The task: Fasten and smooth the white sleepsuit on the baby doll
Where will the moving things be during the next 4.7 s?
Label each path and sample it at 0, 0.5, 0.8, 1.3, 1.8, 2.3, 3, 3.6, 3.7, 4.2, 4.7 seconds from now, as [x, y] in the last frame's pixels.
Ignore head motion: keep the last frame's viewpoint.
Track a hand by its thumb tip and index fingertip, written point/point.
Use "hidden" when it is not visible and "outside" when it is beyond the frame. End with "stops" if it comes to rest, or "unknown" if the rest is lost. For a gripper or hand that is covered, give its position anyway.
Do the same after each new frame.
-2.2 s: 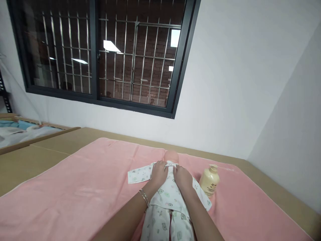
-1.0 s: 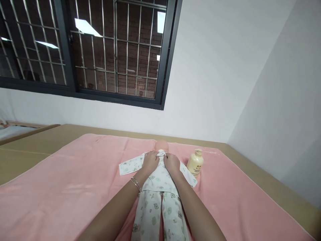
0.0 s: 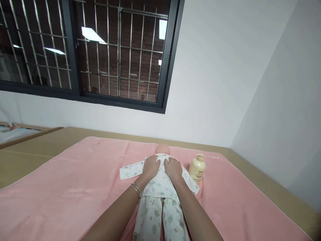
right hand: [167, 159]/[168, 161] [167, 159]/[168, 161] [167, 159]/[169, 162] [166, 159]/[166, 162] [166, 159]/[165, 160] [166, 158]/[166, 158] [166, 159]/[168, 160] [166, 159]/[168, 159] [166, 159]/[168, 159] [166, 159]/[166, 161] [169, 154]/[171, 148]

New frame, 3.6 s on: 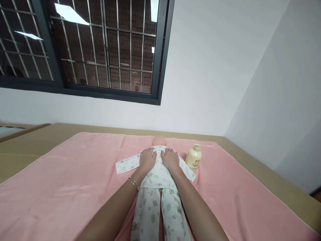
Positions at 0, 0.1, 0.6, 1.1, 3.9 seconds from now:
left hand: [154, 151]/[154, 148] [154, 151]/[154, 148] [154, 152]/[154, 152] [154, 150]/[155, 147] [176, 146]/[178, 145]
right hand: [163, 150]/[165, 150] [163, 150]/[165, 150] [163, 150]/[163, 152] [166, 146]/[168, 139] [308, 195]/[278, 203]

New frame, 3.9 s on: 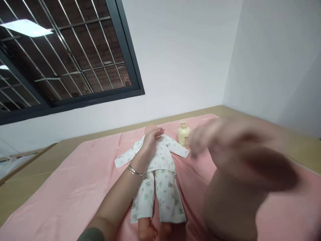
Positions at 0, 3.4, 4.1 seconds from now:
left hand: [159, 130]/[162, 128] [105, 131]/[117, 124] [114, 130]/[130, 125]

